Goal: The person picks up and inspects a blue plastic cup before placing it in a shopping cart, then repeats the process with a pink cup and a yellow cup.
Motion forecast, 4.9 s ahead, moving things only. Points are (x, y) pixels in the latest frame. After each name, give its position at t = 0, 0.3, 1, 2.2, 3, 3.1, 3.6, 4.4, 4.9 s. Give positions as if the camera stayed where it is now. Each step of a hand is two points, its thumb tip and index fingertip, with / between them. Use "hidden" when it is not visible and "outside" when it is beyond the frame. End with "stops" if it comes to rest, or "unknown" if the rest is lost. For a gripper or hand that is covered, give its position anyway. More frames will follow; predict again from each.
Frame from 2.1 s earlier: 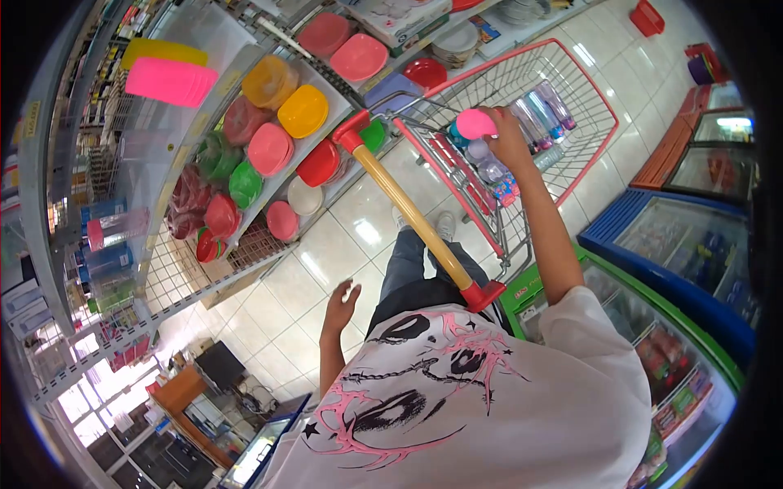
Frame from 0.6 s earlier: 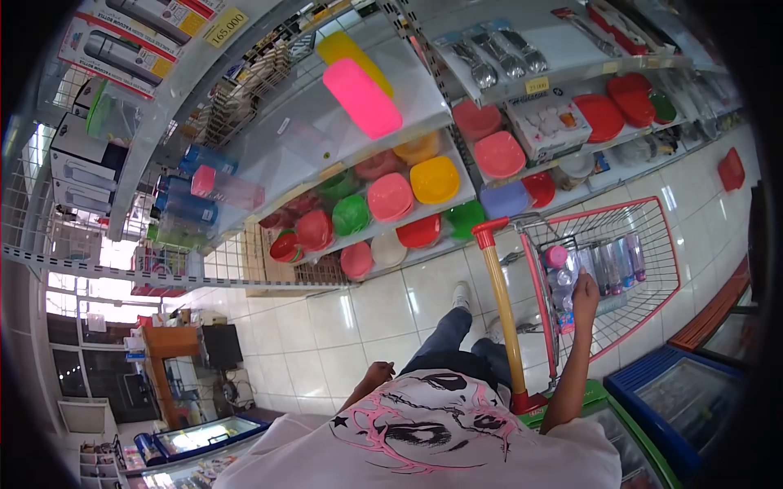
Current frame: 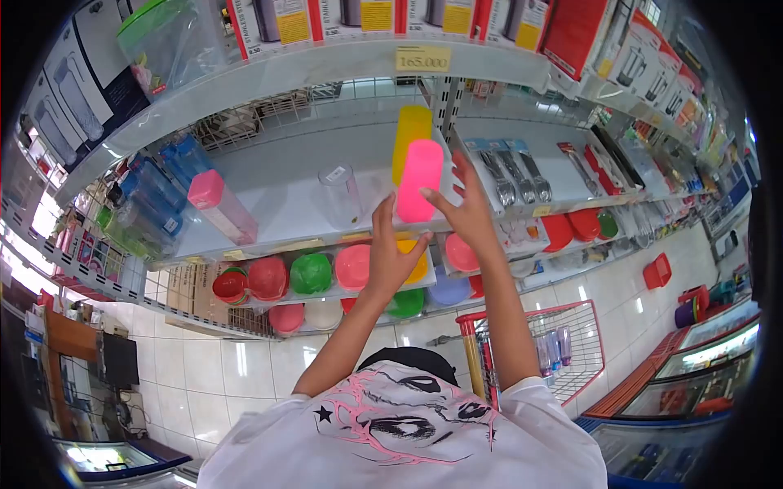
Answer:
pink plastic cup: (422, 171) (423, 171) (485, 210) (410, 286) (523, 277) (547, 289) (511, 334) (503, 337) (497, 326)
left hand: (423, 235)/(391, 198) (432, 214)/(386, 167) (433, 247)/(394, 187) (416, 320)/(378, 251) (384, 323)/(378, 298) (365, 330)/(358, 315) (320, 373)/(321, 373) (327, 376)/(328, 377) (346, 363)/(343, 371)
right hand: (431, 192)/(456, 159) (407, 186)/(434, 154) (503, 212)/(503, 189) (454, 266)/(434, 264) (543, 299)/(566, 273) (561, 307)/(584, 288) (515, 344)/(525, 330) (501, 345)/(518, 331) (549, 272)/(554, 267)

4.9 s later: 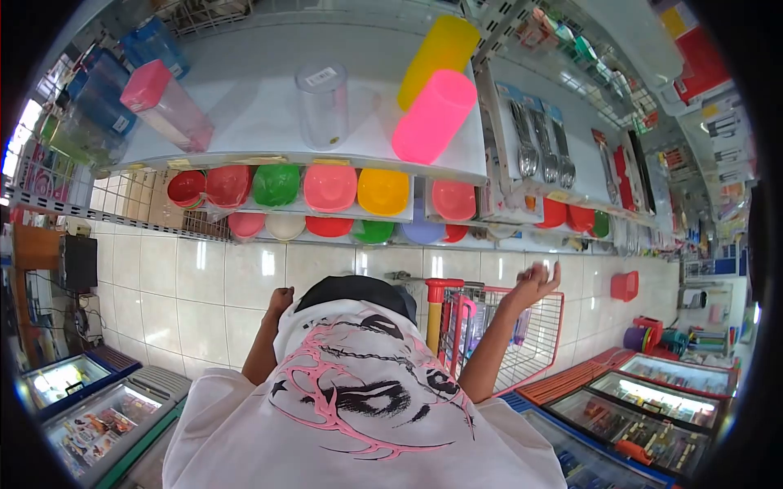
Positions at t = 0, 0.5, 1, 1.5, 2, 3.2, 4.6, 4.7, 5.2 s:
pink plastic cup: (438, 109) (438, 109) (445, 110) (533, 177) (408, 250) (394, 295) (479, 309) (475, 308) (471, 304)
left hand: (297, 290)/(293, 298) (391, 205)/(385, 157) (435, 163)/(396, 83) (427, 205)/(405, 110) (384, 271)/(388, 219) (384, 331)/(399, 238) (366, 282)/(373, 256) (363, 284)/(367, 258) (356, 285)/(357, 262)
right hand: (543, 266)/(549, 262) (417, 135)/(458, 103) (419, 135)/(462, 105) (524, 191)/(549, 154) (437, 265)/(458, 228) (381, 295)/(409, 251) (475, 325)/(479, 305) (471, 325)/(474, 304) (467, 321)/(472, 301)

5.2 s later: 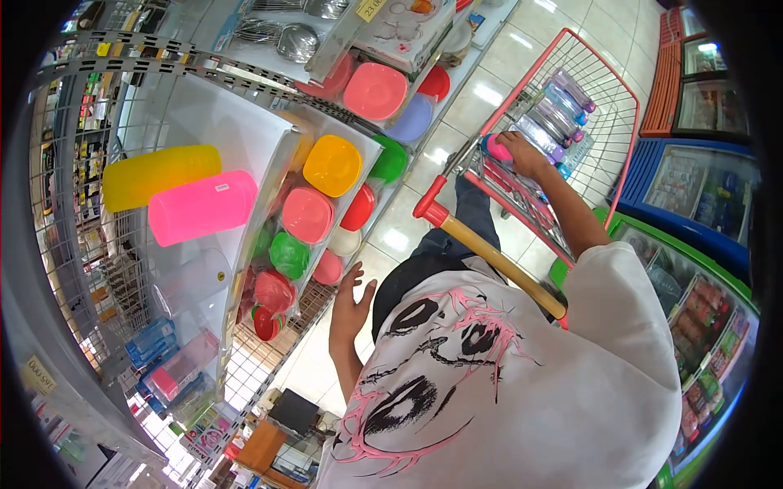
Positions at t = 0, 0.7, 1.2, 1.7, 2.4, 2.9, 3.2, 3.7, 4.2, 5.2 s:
pink plastic cup: (192, 210) (192, 210) (191, 209) (198, 181) outside (348, 184) (342, 213) (318, 277) (313, 309) (336, 335)
pink plastic cup: hidden hidden hidden hidden (187, 199) (198, 196) (204, 194) (198, 208) stops
left hand: (375, 284)/(359, 263) (366, 285)/(352, 266) (302, 290)/(286, 275) (238, 231)/(167, 230) (232, 224)/(184, 209) (241, 209)/(192, 199) (248, 210)/(206, 196) (249, 312)/(216, 274) (287, 351)/(262, 309) (353, 376)/(287, 377)
right hand: (517, 162)/(497, 142) (508, 117)/(508, 117) (196, 256)/(166, 193) (175, 233)/(168, 165) outside (402, 217)/(355, 169) (382, 253)/(347, 190) (338, 338)/(316, 255) (336, 345)/(306, 279) (358, 352)/(312, 296)

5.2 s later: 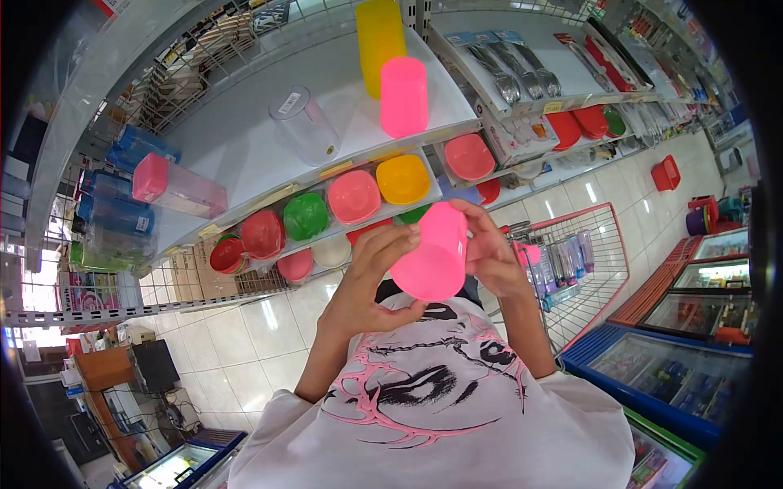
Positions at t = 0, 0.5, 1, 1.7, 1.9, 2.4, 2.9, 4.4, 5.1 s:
pink plastic cup: (433, 253) (428, 240) (440, 250) (541, 253) (530, 250) (522, 250) (522, 253) (528, 256) (528, 256)
pink plastic cup: (404, 92) (404, 92) (404, 92) (404, 92) (404, 92) (404, 92) (404, 92) (444, 85) (498, 148)
stack of pink plastic cups: (404, 119) (404, 119) (404, 119) (404, 119) (404, 119) (404, 119) (404, 119) (423, 116) (467, 176)
left hand: (422, 298)/(417, 236) (416, 283)/(385, 214) (415, 286)/(400, 219) (346, 303)/(349, 296) (341, 301)/(343, 297) (348, 316)/(350, 314) (355, 307)/(356, 305) (441, 135)/(410, 77) (475, 203)/(459, 127)
right hand: (467, 265)/(456, 205) (451, 265)/(478, 225) (468, 270)/(476, 218) (545, 265)/(557, 243) (536, 260)/(542, 238) (526, 262)/(532, 242) (525, 266)/(533, 243) (464, 85)/(496, 51) (538, 121)/(561, 104)

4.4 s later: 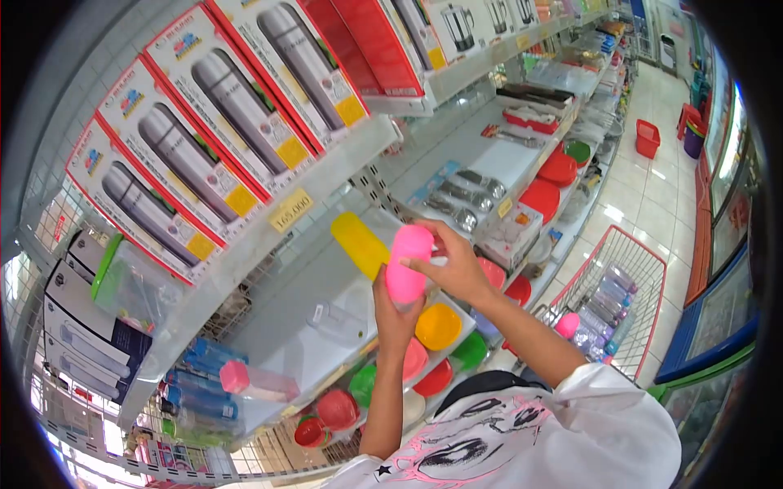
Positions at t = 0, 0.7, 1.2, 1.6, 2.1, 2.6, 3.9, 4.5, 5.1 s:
pink plastic cup: (409, 258) (459, 282) (547, 225) (548, 281) (557, 312) (581, 331) (613, 414) (611, 332) (564, 323)
stack of pink plastic cups: (405, 287) (444, 316) (404, 286) (390, 272) (392, 274) stops
left hand: (423, 294)/(384, 266) (459, 329)/(425, 287) (425, 306)/(397, 290) (414, 289)/(385, 276) (416, 292)/(392, 276) (417, 294)/(395, 275) (610, 440)/(613, 388) (536, 420)/(532, 407) (444, 468)/(443, 469)
right hand: (408, 264)/(419, 223) (459, 259)/(474, 230) (588, 196)/(570, 194) (586, 265)/(562, 266) (592, 302)/(569, 304) (615, 325)/(591, 327) (611, 431)/(616, 395) (622, 340)/(626, 317) (573, 329)/(569, 308)

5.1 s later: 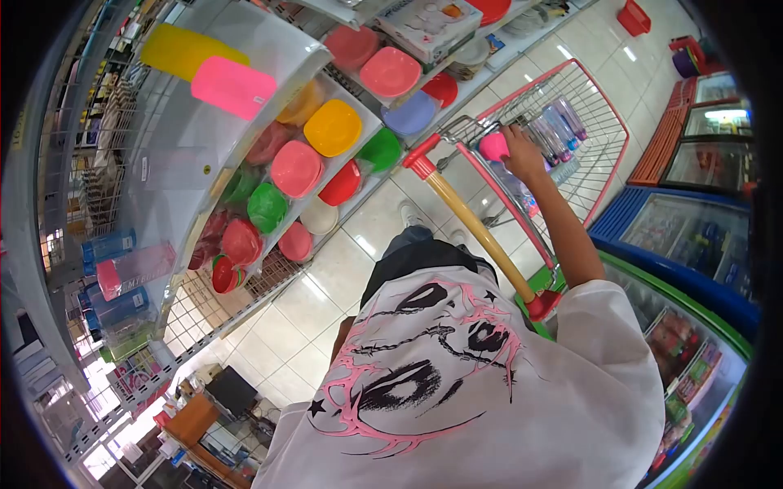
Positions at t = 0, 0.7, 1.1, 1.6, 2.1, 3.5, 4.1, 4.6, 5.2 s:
stack of pink plastic cups: (234, 88) (234, 88) (231, 87) (272, 42) stops
yellow plastic cup: (176, 50) (176, 50) (176, 50) (176, 50) (179, 58) (271, 30) (329, 194) (347, 221) (371, 217)
stack of yellow plastic cups: (224, 56) (224, 56) (224, 56) (224, 56) (219, 73) (215, 84) (207, 91) stops
left hand: (357, 299)/(357, 298) (324, 250)/(325, 250) (333, 205)/(330, 201) (331, 251)/(328, 249) (253, 221)/(254, 204) (247, 121)/(167, 127) (308, 226)/(279, 189) (322, 275)/(257, 204) (352, 255)/(312, 202)
right hand: (505, 158)/(503, 130) (500, 124)/(507, 113) (213, 113)/(217, 52) (244, 59)/(252, 4) (162, 83)/(148, 36) outside (342, 185)/(343, 157) (352, 252)/(331, 204) (402, 238)/(393, 180)

